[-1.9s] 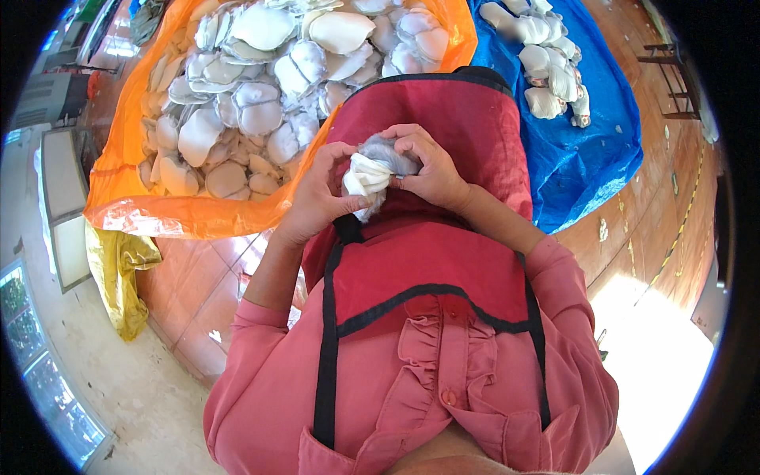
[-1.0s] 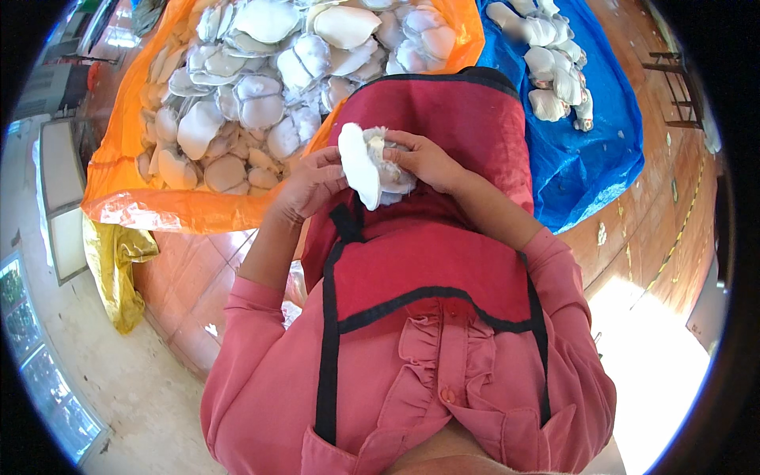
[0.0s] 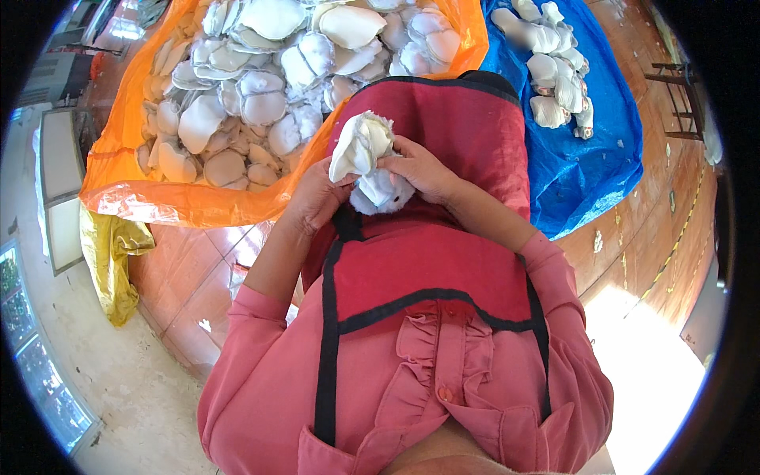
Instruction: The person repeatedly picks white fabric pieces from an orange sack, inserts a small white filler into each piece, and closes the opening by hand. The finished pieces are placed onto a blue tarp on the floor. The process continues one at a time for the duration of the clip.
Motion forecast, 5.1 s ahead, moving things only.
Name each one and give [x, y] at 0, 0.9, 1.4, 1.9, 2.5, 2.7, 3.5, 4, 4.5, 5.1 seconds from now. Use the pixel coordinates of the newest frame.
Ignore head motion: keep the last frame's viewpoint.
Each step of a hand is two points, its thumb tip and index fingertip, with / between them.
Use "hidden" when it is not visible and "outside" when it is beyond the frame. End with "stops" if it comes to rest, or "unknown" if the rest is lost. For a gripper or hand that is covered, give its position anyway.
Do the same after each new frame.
white and grey plush fabric piece: [372, 164] [362, 194] [367, 194] [369, 194] [360, 152] [360, 151] [366, 147] [365, 149] [376, 164] [384, 181]
left hand: [354, 162]/[362, 152] [347, 175]/[351, 165] [356, 198]/[344, 184] [353, 194]/[346, 168] [340, 173]/[341, 138] [341, 177]/[350, 145] [344, 174]/[354, 150] [353, 166]/[339, 139] [350, 161]/[359, 150] [362, 186]/[381, 161]
right hand: [375, 162]/[368, 149] [372, 190]/[368, 164] [369, 192]/[362, 168] [388, 195]/[378, 165] [387, 178]/[387, 153] [383, 176]/[383, 156] [397, 155]/[384, 150] [387, 155]/[379, 145] [401, 132]/[378, 132] [388, 149]/[384, 156]

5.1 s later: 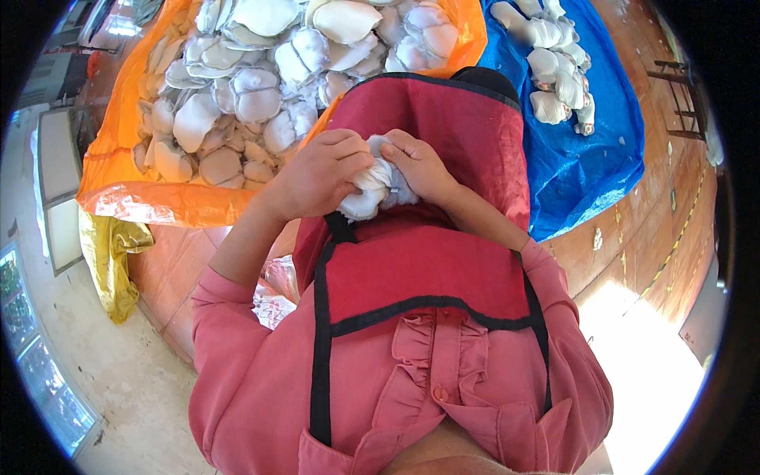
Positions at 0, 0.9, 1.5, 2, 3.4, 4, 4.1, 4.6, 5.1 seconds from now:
white and grey plush fabric piece: [378, 182] [383, 173] [381, 175] [369, 186] [372, 183] [385, 146] [390, 150] [358, 160] [349, 170]
left hand: [355, 187]/[374, 162] [355, 182]/[361, 172] [360, 174]/[362, 158] [356, 158]/[361, 161] [345, 162]/[343, 152] [382, 168]/[358, 126] [376, 168]/[353, 124] [354, 175]/[341, 136] [344, 161]/[342, 139]
right hand: [382, 148]/[378, 155] [398, 132]/[374, 137] [393, 135]/[378, 138] [379, 184]/[369, 156] [378, 166]/[369, 152] [390, 140]/[377, 124] [404, 135]/[397, 119] [380, 171]/[372, 153] [378, 166]/[376, 155]

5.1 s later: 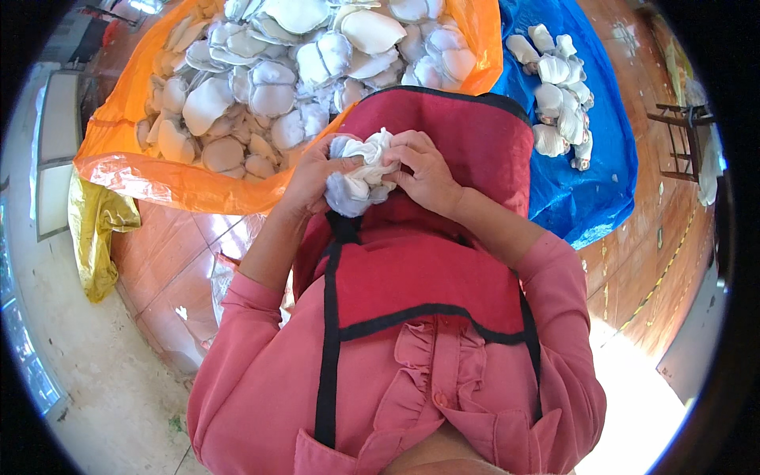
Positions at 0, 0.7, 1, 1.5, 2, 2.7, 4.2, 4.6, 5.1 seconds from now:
white and grey plush fabric piece: [361, 172] [363, 182] [358, 181] [353, 187] [362, 177] [351, 163] [364, 156] [356, 154] [368, 148]
left hand: [359, 162]/[358, 141] [367, 160]/[366, 150] [360, 158]/[355, 151] [352, 165]/[356, 151] [351, 145]/[341, 138] [339, 138]/[332, 139] [362, 144]/[352, 137] [352, 148]/[347, 138] [364, 149]/[358, 139]
right hand: [389, 173]/[390, 161] [382, 192]/[383, 174] [373, 186]/[381, 169] [379, 186]/[382, 180] [372, 170]/[380, 173] [367, 169]/[372, 150] [371, 159]/[367, 139] [362, 154]/[365, 137] [360, 146]/[368, 132]

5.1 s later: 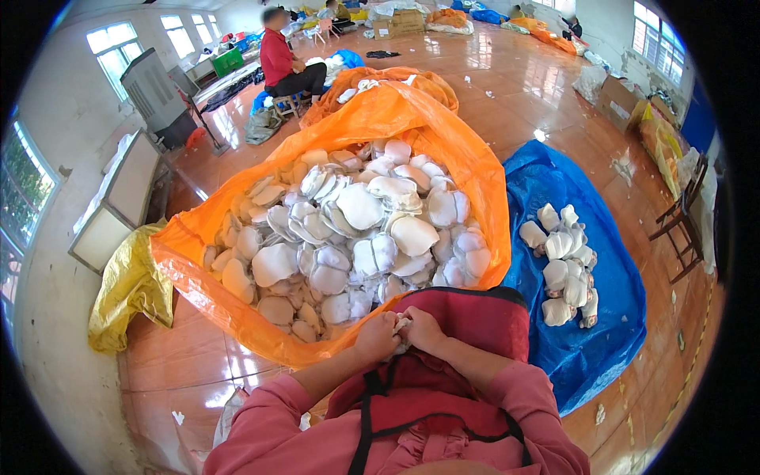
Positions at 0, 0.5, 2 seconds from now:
left hand: [399, 331]/[395, 323] [396, 328]/[397, 321] [414, 334]/[426, 319]
right hand: [396, 329]/[403, 319] [405, 337]/[406, 317] [416, 331]/[414, 311]

